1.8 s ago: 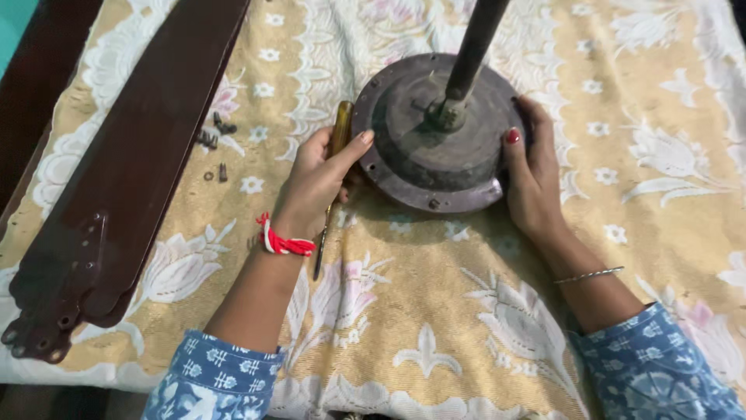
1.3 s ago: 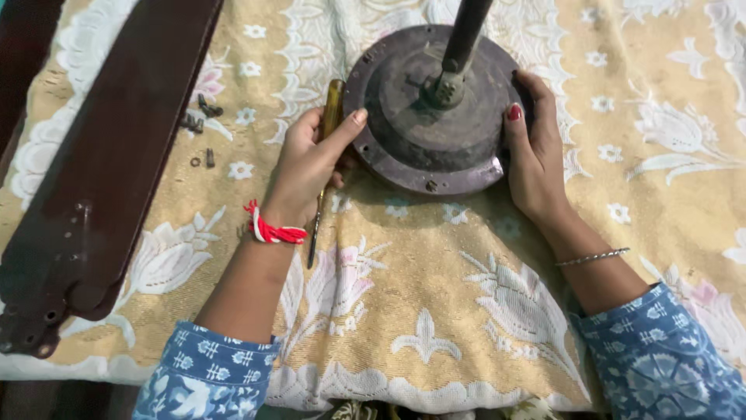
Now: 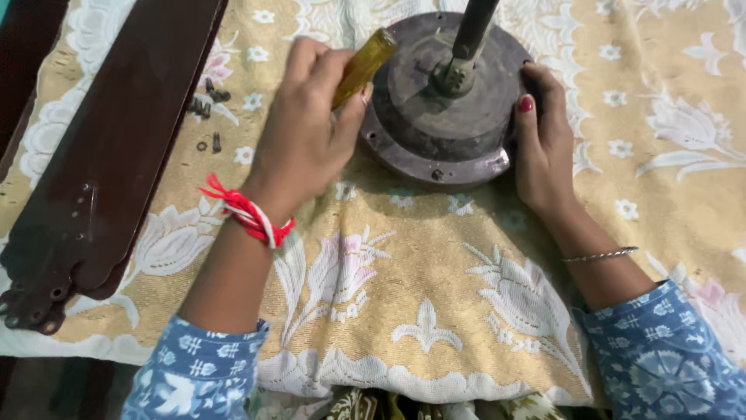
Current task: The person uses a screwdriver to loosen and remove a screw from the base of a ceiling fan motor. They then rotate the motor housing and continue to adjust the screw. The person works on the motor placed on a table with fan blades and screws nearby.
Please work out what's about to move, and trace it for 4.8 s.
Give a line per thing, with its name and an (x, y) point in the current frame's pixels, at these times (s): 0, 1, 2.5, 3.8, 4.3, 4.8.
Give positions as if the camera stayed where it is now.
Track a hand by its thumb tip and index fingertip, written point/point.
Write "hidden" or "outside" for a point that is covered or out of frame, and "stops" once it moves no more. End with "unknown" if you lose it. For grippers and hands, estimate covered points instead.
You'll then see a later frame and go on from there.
yellow-handled screwdriver: (353, 82) (464, 26) (464, 31) outside outside (548, 19)
ceiling fan motor with downrod: (448, 96) (475, 99) (476, 109) (476, 112) (484, 111) (495, 129)
small dark screw: (437, 174) (451, 158) (450, 163) (454, 180) (454, 186) (459, 188)
left hand: (366, 86)/(356, 56) (469, 56)/outside (509, 45)/outside outside outside outside
right hand: (526, 100)/(528, 67) (477, 144)/(505, 62) (475, 144)/(504, 68) (476, 139)/(504, 65) (474, 141)/(503, 68) (474, 145)/(503, 70)

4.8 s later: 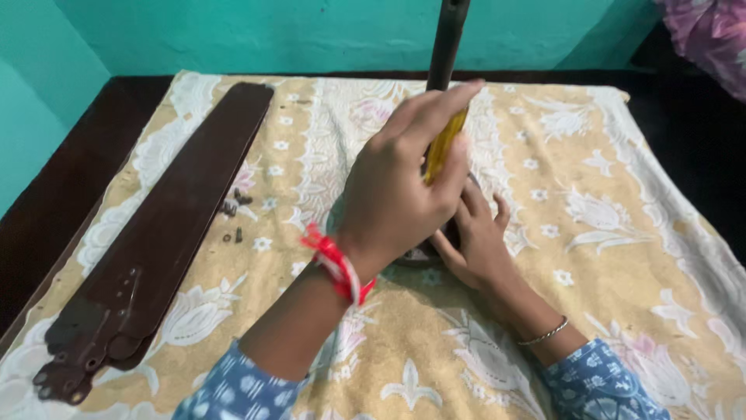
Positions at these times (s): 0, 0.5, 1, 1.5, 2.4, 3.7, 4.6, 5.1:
yellow-handled screwdriver: (436, 166) (426, 148) (441, 150) (436, 143) (430, 154) (430, 162) (425, 153) (427, 150)
ceiling fan motor with downrod: (443, 222) (427, 200) (427, 210) stops
left hand: (463, 138)/(476, 84) (445, 134)/(448, 81) (469, 136)/(470, 94) (458, 131)/(472, 78) (455, 141)/(461, 102) (463, 153)/(467, 117) (454, 146)/(463, 92) (449, 142)/(465, 86)
right hand: (429, 233)/(443, 183) (430, 227)/(443, 178) (433, 222)/(443, 180) (429, 224)/(443, 180) (433, 222)/(442, 180) (436, 224)/(443, 184) stops

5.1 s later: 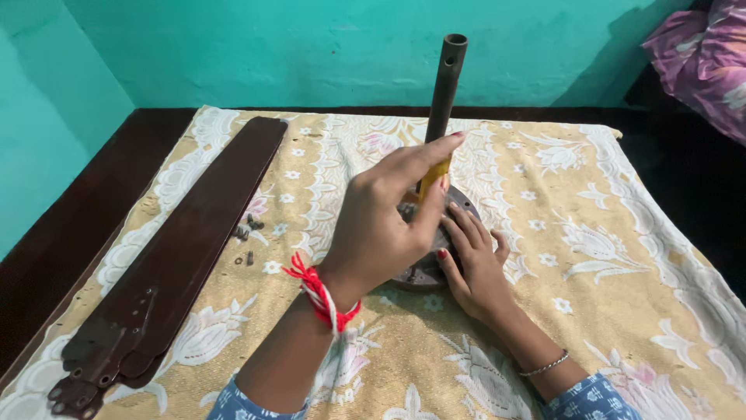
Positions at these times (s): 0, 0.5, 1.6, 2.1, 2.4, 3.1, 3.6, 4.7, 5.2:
yellow-handled screwdriver: (429, 187) (430, 186) (433, 187) (430, 203) (421, 197) (416, 202) (420, 201) (423, 196) (426, 186)
ceiling fan motor with downrod: (431, 237) (429, 238) (431, 242) (435, 230) (437, 227) stops
left hand: (448, 180)/(462, 134) (451, 185)/(457, 140) (452, 192)/(463, 138) (456, 200)/(459, 147) (446, 191)/(450, 133) (447, 206)/(443, 140) (441, 204)/(437, 133) (450, 188)/(443, 146) (459, 177)/(461, 143)
right hand: (443, 253)/(445, 216) (443, 254)/(445, 216) (418, 282)/(445, 217) (421, 285)/(421, 268) stops

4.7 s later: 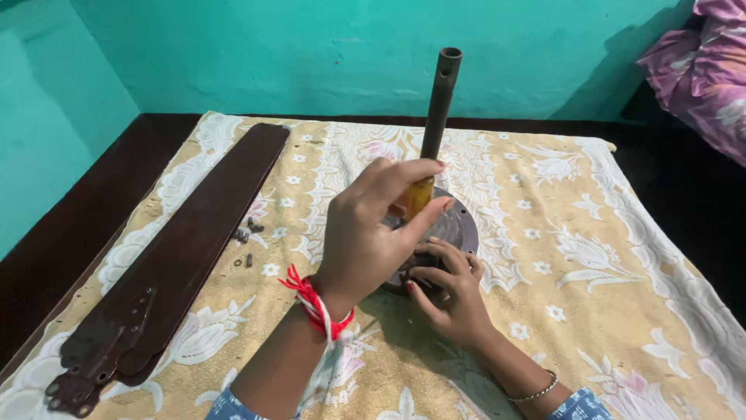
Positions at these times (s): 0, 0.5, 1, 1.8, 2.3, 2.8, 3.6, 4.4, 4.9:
yellow-handled screwdriver: (417, 208) (421, 199) (460, 216) (445, 200) (438, 198) (438, 199) (437, 204) (429, 211) (431, 196)
left hand: (444, 201)/(437, 161) (453, 190)/(455, 158) (489, 221)/(485, 171) (473, 201)/(489, 152) (459, 203)/(471, 141) (461, 203)/(473, 143) (457, 208)/(477, 154) (460, 214)/(467, 151) (450, 205)/(455, 144)

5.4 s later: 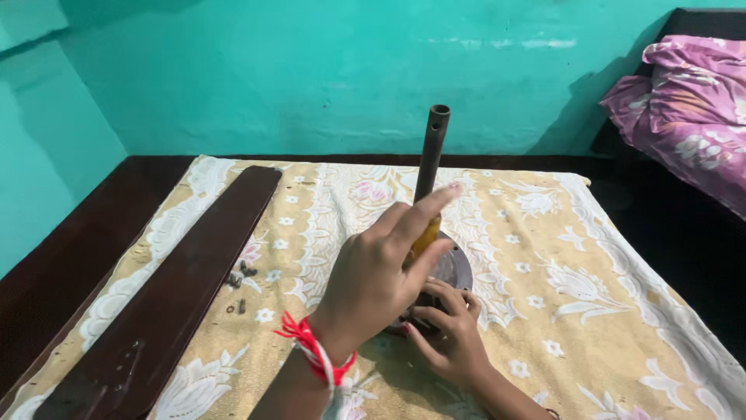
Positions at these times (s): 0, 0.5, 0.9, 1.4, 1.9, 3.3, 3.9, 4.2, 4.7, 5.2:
yellow-handled screwdriver: (424, 241) (424, 253) (422, 250) (419, 245) (420, 252) (421, 249) (406, 243) (417, 252) (416, 242) (406, 238)
ceiling fan motor with downrod: (434, 273) (435, 278) (434, 276) (431, 277) (427, 292) (428, 290) (422, 286) (423, 289) (425, 290) (423, 280)
left hand: (448, 247)/(451, 190) (450, 254)/(457, 199) (444, 255)/(447, 191) (445, 250)/(442, 180) (444, 250)/(444, 198) (441, 249)/(453, 195) (433, 230)/(422, 195) (448, 242)/(448, 196) (438, 234)/(427, 183) (426, 229)/(425, 192)
right hand: (413, 333)/(413, 317) (412, 335)/(411, 317) (414, 335)/(411, 317) (412, 335)/(410, 317) (451, 293)/(473, 260) (447, 294)/(459, 263) stops

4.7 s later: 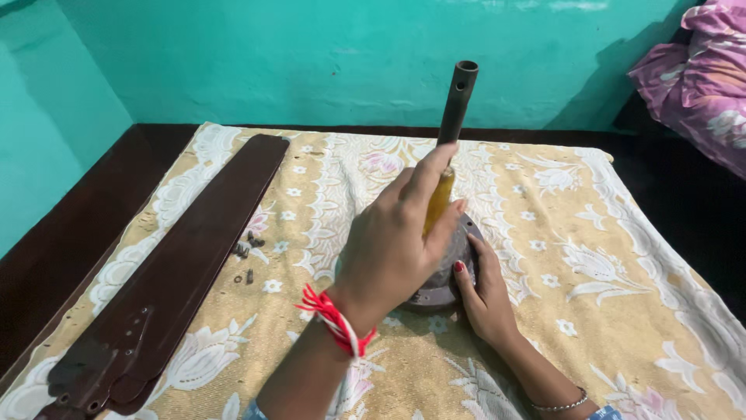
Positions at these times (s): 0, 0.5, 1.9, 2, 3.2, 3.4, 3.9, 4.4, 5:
yellow-handled screwdriver: (436, 212) (426, 207) (429, 210) (434, 204) (432, 222) (432, 232) (414, 202) (410, 202) (444, 207)
ceiling fan motor with downrod: (436, 264) (435, 253) (439, 248) (441, 248) (439, 253) (443, 248) (435, 247) (435, 250) (426, 250)
small dark screw: (416, 299) (420, 303) (419, 293) (418, 294) (419, 294) (420, 293) (420, 291) (422, 291) (444, 260)
left hand: (461, 204)/(452, 146) (448, 198)/(450, 157) (459, 200)/(448, 170) (460, 204)/(458, 158) (466, 222)/(464, 156) (457, 233)/(465, 165) (435, 200)/(422, 136) (431, 196)/(424, 130) (445, 222)/(437, 201)
right hand: (459, 267)/(470, 236) (460, 268)/(471, 237) (418, 312)/(427, 275) (421, 309)/(422, 285) (425, 309)/(426, 291) (424, 310)/(426, 290) (426, 303)/(424, 288) (430, 300)/(426, 286) (447, 269)/(440, 255)

